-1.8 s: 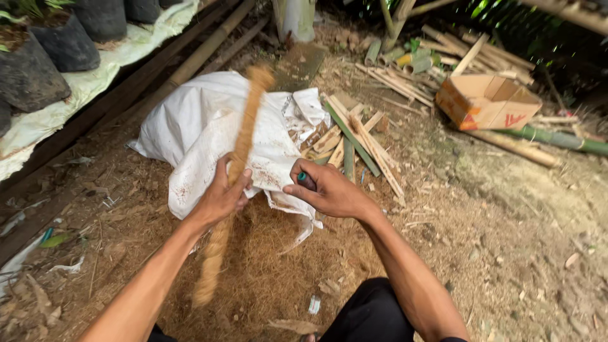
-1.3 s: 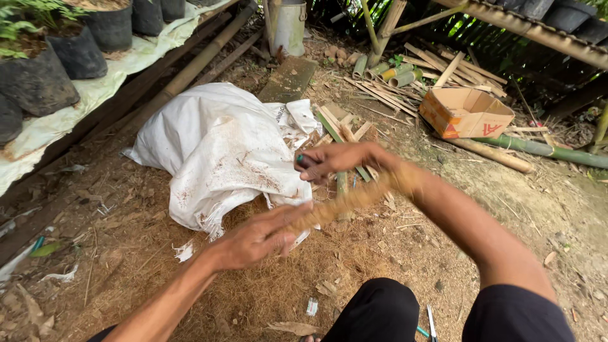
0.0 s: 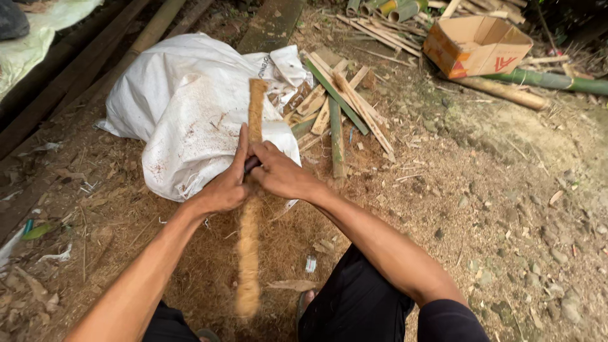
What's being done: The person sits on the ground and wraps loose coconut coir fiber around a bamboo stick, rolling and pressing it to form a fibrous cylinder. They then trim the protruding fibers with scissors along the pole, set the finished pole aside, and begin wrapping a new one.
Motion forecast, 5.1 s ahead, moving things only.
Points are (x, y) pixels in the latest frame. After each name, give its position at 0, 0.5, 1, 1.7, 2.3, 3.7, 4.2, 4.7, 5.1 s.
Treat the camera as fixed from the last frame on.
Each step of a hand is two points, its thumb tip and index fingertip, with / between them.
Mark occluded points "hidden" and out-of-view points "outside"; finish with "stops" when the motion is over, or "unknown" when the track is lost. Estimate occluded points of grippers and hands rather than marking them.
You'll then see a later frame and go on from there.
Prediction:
coir-wrapped pole: (252, 190) (256, 180) (241, 151) (228, 159) (222, 148) hidden hidden hidden (255, 210)
dark thread spool with teal core: (252, 163) (261, 157) (275, 145) (299, 126) (256, 205) hidden hidden hidden (253, 179)
left hand: (254, 191)/(242, 124) (250, 153)/(250, 123) (247, 146)/(234, 128) (224, 129)/(242, 135) (221, 131)/(237, 147) unknown
right hand: (251, 175)/(249, 163) (251, 163)/(254, 148) (270, 169)/(267, 155) (281, 116)/(286, 128) (238, 231)/(262, 230) unknown

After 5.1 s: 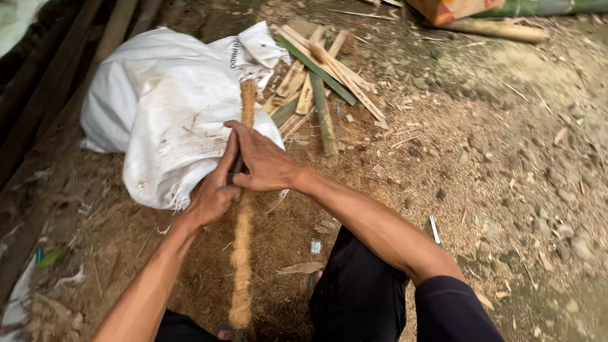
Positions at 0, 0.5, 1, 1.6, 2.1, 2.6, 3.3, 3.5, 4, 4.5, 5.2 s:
coir-wrapped pole: (244, 198) (233, 180) (211, 174) (200, 163) (197, 174) (216, 185) (212, 162) outside outside (176, 266) (187, 235)
dark thread spool with teal core: (235, 167) (251, 152) (256, 188) (261, 235) hidden hidden hidden hidden (296, 223) (365, 257) (369, 252)
scissors with black and orange handles: (435, 231) (435, 231) (435, 231) (435, 231) (435, 231) (435, 231) (435, 231) (435, 231) (435, 231) (435, 231) (429, 249)
left hand: (236, 196)/(228, 138) (242, 176)/(229, 134) (218, 162)/(201, 142) (217, 157)/(192, 140) (210, 159)/(214, 146) (230, 166)/(231, 147) (211, 171)/(224, 162) outside outside (221, 289)/(230, 281) (235, 262)/(246, 258)
right hand: (230, 180)/(229, 124) (244, 160)/(226, 134) (257, 150)/(251, 140) (237, 229)/(237, 243) (280, 129)/(276, 116) (286, 110)/(319, 112) (281, 26)/(289, 48) (206, 159)/(211, 162) (288, 237)/(280, 228) (367, 255)/(358, 243) (430, 257)/(435, 255)

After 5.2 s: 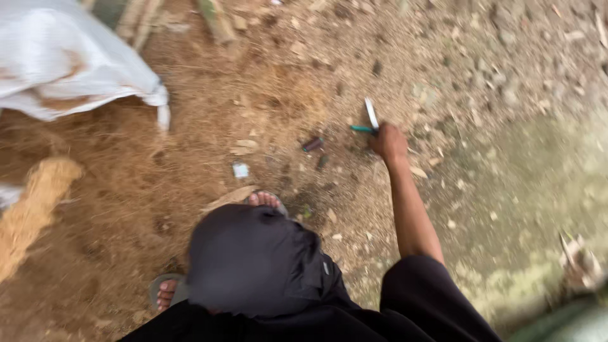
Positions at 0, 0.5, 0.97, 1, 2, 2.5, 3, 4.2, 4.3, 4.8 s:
coir-wrapped pole: (31, 211) outside outside outside outside outside outside outside outside (23, 90)
scissors with black and orange handles: (373, 122) (369, 125) (219, 32) (131, 30) outside outside outside outside outside outside
left hand: (136, 214)/(149, 206) outside outside outside outside outside (33, 199)/(9, 202) (70, 193)/(75, 186) (75, 196)/(78, 191) (66, 184)/(86, 183)
right hand: (375, 131)/(380, 126) (366, 131)/(384, 130) (247, 40)/outside (198, 48)/outside (38, 64)/outside (67, 94)/(34, 31) (85, 95)/(62, 56) (59, 30)/outside (69, 28)/outside outside

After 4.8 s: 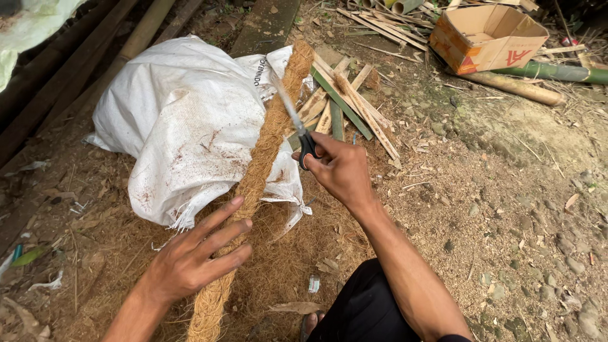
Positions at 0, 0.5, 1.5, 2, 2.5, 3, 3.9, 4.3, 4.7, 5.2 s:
coir-wrapped pole: (251, 185) (266, 181) (202, 254) (198, 251) (199, 239) (199, 242) (208, 236) (211, 243) (207, 239) (184, 235)
scissors with black and orange handles: (299, 128) (294, 155) (252, 202) (260, 217) (256, 182) (259, 184) (266, 177) (264, 173) (273, 170) (273, 195)
left hand: (227, 242)/(245, 247) (206, 207)/(191, 151) (224, 225)/(224, 245) (227, 244)/(207, 263) (236, 202)/(234, 219) (231, 202)/(223, 190) (239, 202)/(236, 186) (243, 208)/(247, 198) (241, 208)/(240, 197) (223, 224)/(224, 201)
right hand: (303, 151)/(307, 136) (262, 175)/(271, 157) (262, 241)/(253, 192) (273, 236)/(264, 210) (266, 203)/(267, 168) (275, 195)/(270, 171) (275, 191)/(278, 165) (268, 193)/(279, 158) (277, 200)/(282, 162) (284, 220)/(283, 193)

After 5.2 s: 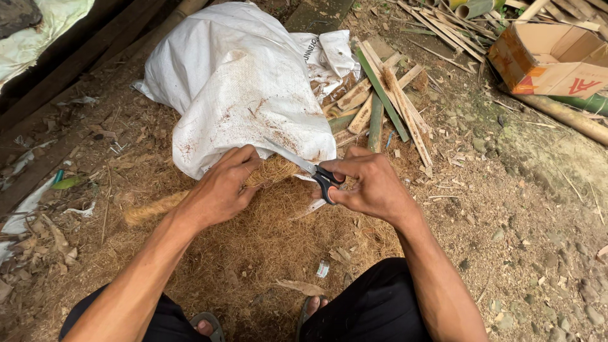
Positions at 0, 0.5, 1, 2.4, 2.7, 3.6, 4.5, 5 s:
coir-wrapped pole: (219, 190) (261, 202) (247, 174) (249, 157) (249, 161) (248, 166) (279, 177) (273, 171)
scissors with black and orange handles: (312, 170) (344, 128) (315, 132) (315, 135) (313, 136) (312, 140) (379, 113) (322, 136)
left hand: (257, 188)/(261, 166) (292, 213)/(288, 170) (274, 164)/(266, 152) (274, 154)/(255, 120) (278, 161)/(258, 123) (279, 170)/(266, 138) (286, 184)/(287, 182) (280, 173)/(288, 169)
right hand: (318, 196)/(321, 170) (316, 149)/(321, 131) (312, 152)/(332, 124) (312, 157)/(334, 131) (320, 158)/(332, 134) (318, 159)/(336, 145) (335, 129)/(345, 118) (321, 150)/(333, 127)

